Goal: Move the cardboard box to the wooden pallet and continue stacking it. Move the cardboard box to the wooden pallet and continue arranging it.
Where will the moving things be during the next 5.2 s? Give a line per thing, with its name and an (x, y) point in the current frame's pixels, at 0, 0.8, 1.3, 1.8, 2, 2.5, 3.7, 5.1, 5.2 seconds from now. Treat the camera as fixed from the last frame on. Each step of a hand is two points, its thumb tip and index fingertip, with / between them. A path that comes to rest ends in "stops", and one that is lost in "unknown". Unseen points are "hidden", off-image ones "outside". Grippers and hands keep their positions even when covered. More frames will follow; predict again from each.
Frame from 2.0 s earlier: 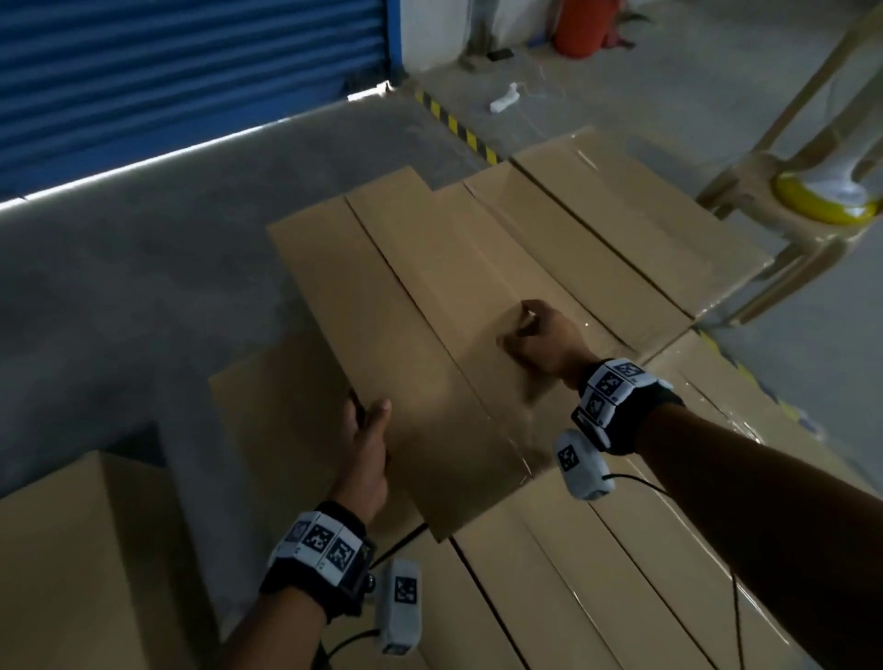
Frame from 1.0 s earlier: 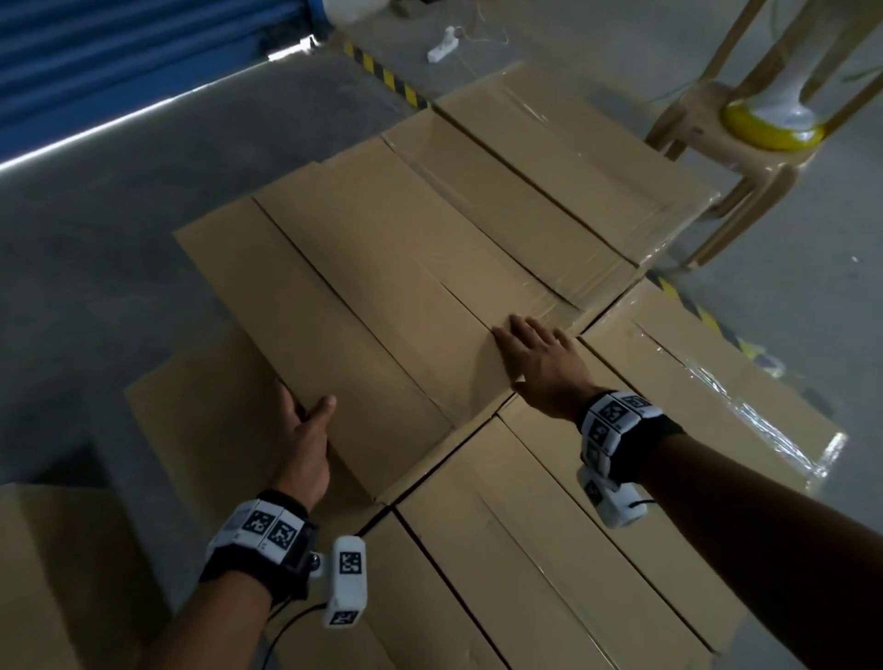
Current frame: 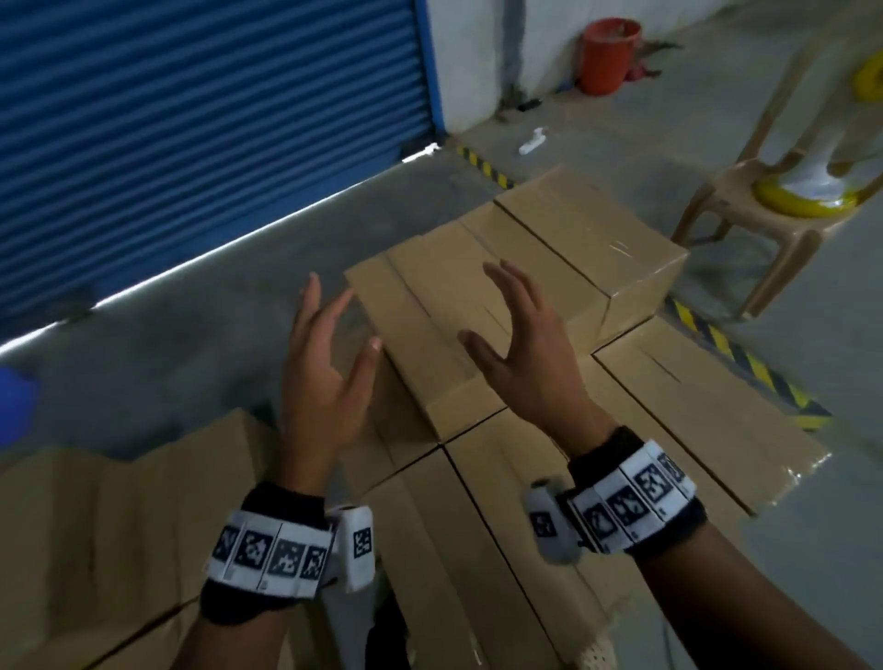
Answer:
left hand: (380, 335)/(351, 288) outside unknown

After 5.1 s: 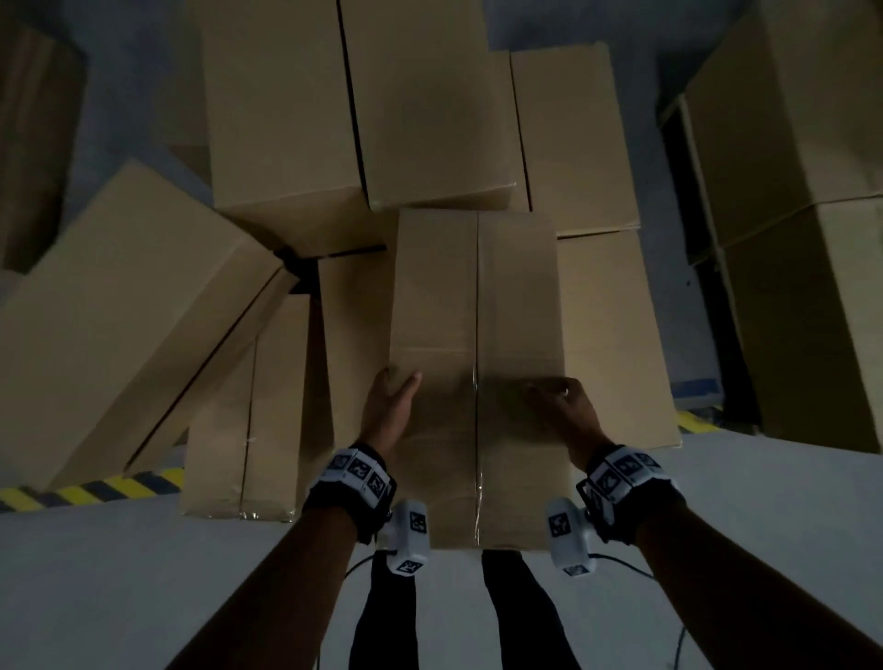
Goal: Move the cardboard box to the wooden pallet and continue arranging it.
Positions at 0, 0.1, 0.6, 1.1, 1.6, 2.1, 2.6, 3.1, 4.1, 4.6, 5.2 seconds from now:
cardboard box: (476, 376) (483, 382) (556, 384) hidden hidden hidden hidden hidden outside outside outside
left hand: (418, 370)/(389, 364) (422, 374)/(389, 369) (478, 474)/(383, 408) unknown
right hand: (520, 382)/(542, 386) (532, 393)/(557, 390) (691, 503)/(732, 452) unknown

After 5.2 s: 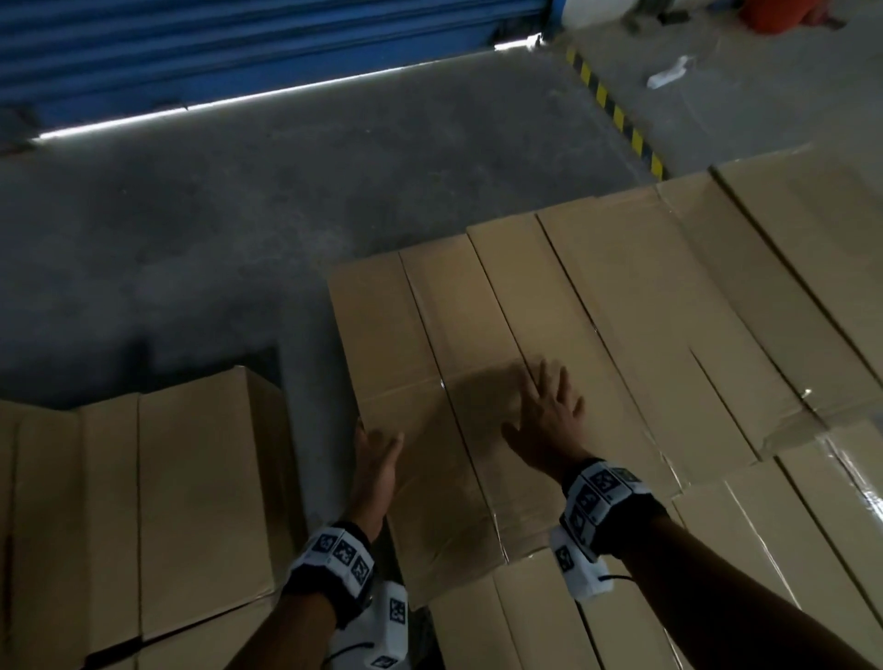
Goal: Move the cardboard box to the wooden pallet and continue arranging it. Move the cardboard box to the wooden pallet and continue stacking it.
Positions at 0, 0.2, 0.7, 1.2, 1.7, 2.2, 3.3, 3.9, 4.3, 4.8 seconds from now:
cardboard box: (444, 401) (443, 401) (445, 405) (446, 399) (424, 390) (447, 397) stops
left hand: (400, 433)/(365, 421) (388, 435)/(366, 428) (414, 445)/(360, 420) (581, 577)/(561, 487) (581, 535)/(574, 459) (590, 504)/(575, 424) unknown
right hand: (498, 421)/(521, 366) (495, 433)/(522, 376) (515, 450)/(526, 381) (625, 524)/(600, 442) (612, 518)/(600, 451) (662, 534)/(669, 453) unknown

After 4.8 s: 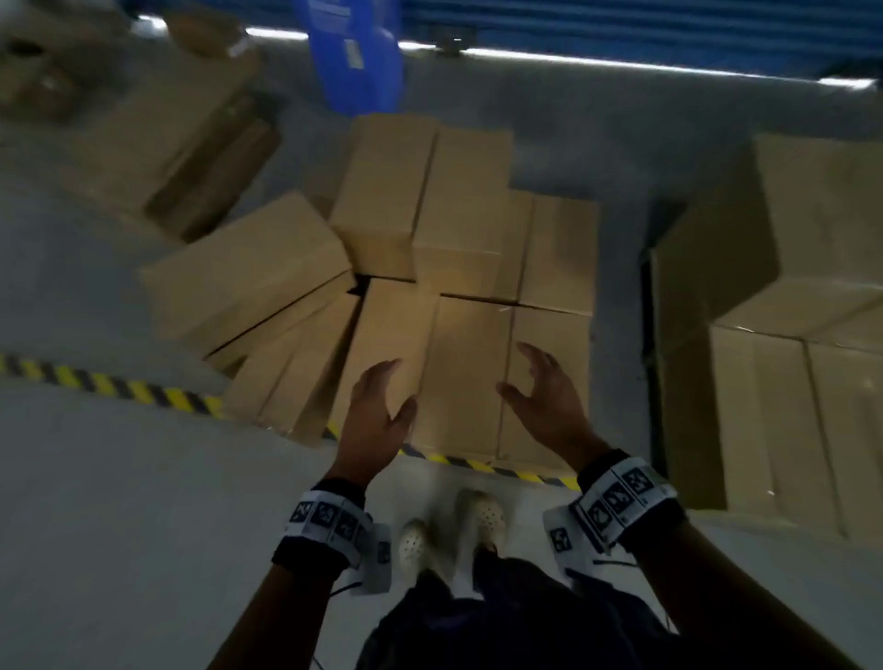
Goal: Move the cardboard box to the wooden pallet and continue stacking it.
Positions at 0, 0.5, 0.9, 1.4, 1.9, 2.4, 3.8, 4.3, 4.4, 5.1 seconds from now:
cardboard box: (548, 387) (548, 387) (548, 387) (548, 387) (548, 383) (595, 389) (828, 321) outside outside hidden
left hand: (414, 395)/(396, 361) (517, 379)/(513, 352) (580, 374)/(569, 359) (540, 390)/(534, 378) (527, 389)/(515, 382) (578, 383)/(579, 391) (773, 310)/(725, 280) outside outside unknown
right hand: (498, 382)/(519, 342) (642, 400)/(672, 383) (669, 386)/(682, 375) (592, 393)/(601, 390) (563, 428)/(576, 400) (630, 387)/(629, 393) outside outside unknown

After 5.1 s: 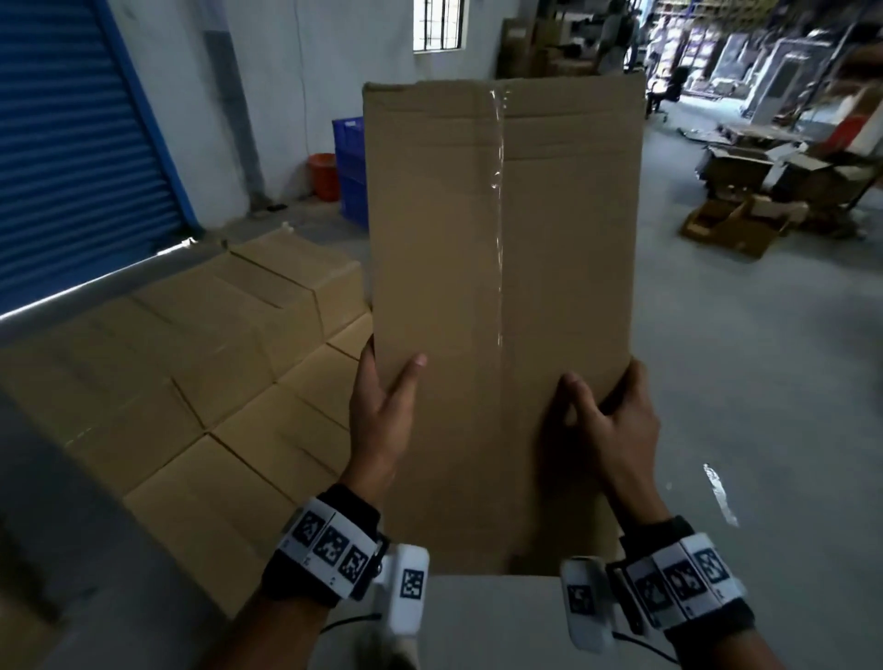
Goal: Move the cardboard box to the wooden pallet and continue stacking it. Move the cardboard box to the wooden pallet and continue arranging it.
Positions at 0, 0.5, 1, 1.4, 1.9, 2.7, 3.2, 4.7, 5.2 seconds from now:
cardboard box: (499, 332) (490, 213) (495, 192) (469, 219) (438, 273) (421, 312) (402, 304) (399, 299) (407, 308)
left hand: (419, 357)/(383, 324) (442, 227)/(416, 222) (467, 216)/(446, 211) (449, 225)/(432, 234) (388, 284)/(401, 290) (393, 319)/(402, 315) (370, 306)/(375, 316) (414, 330)/(417, 334) (407, 291)/(398, 306)
right hand: (571, 378)/(602, 355) (540, 237)/(557, 236) (537, 201)/(545, 197) (506, 205)/(512, 203) (453, 248)/(455, 254) (436, 301)/(435, 303) (416, 288)/(414, 288) (440, 307)/(448, 314) (452, 288)/(452, 288)

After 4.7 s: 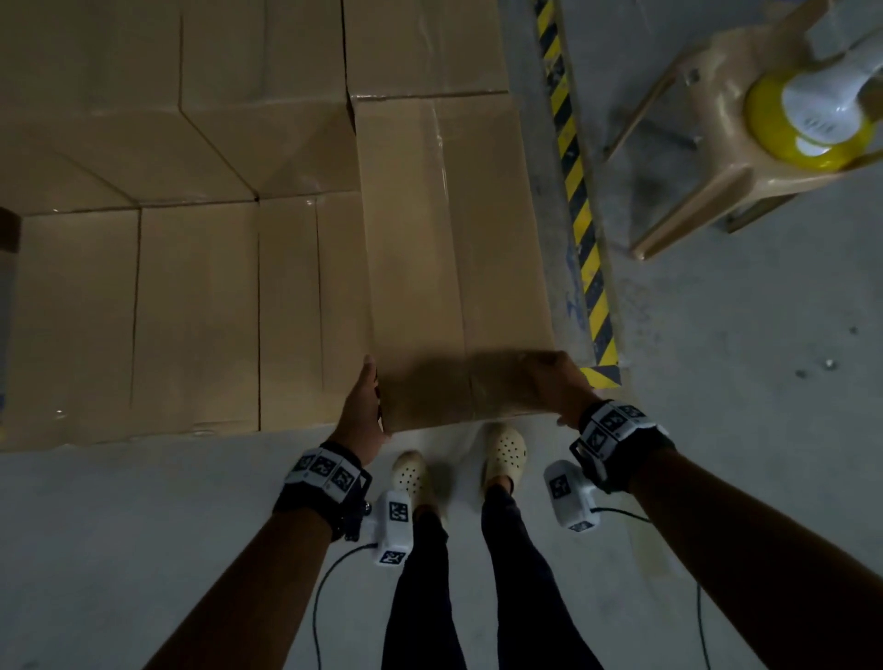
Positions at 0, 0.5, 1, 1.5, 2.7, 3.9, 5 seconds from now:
cardboard box: (455, 263) (453, 295) (453, 295) (453, 295) hidden hidden hidden
left hand: (384, 371)/(401, 369) (367, 334)/(359, 324) unknown
right hand: (515, 351)/(535, 361) (535, 380)/(559, 360) unknown

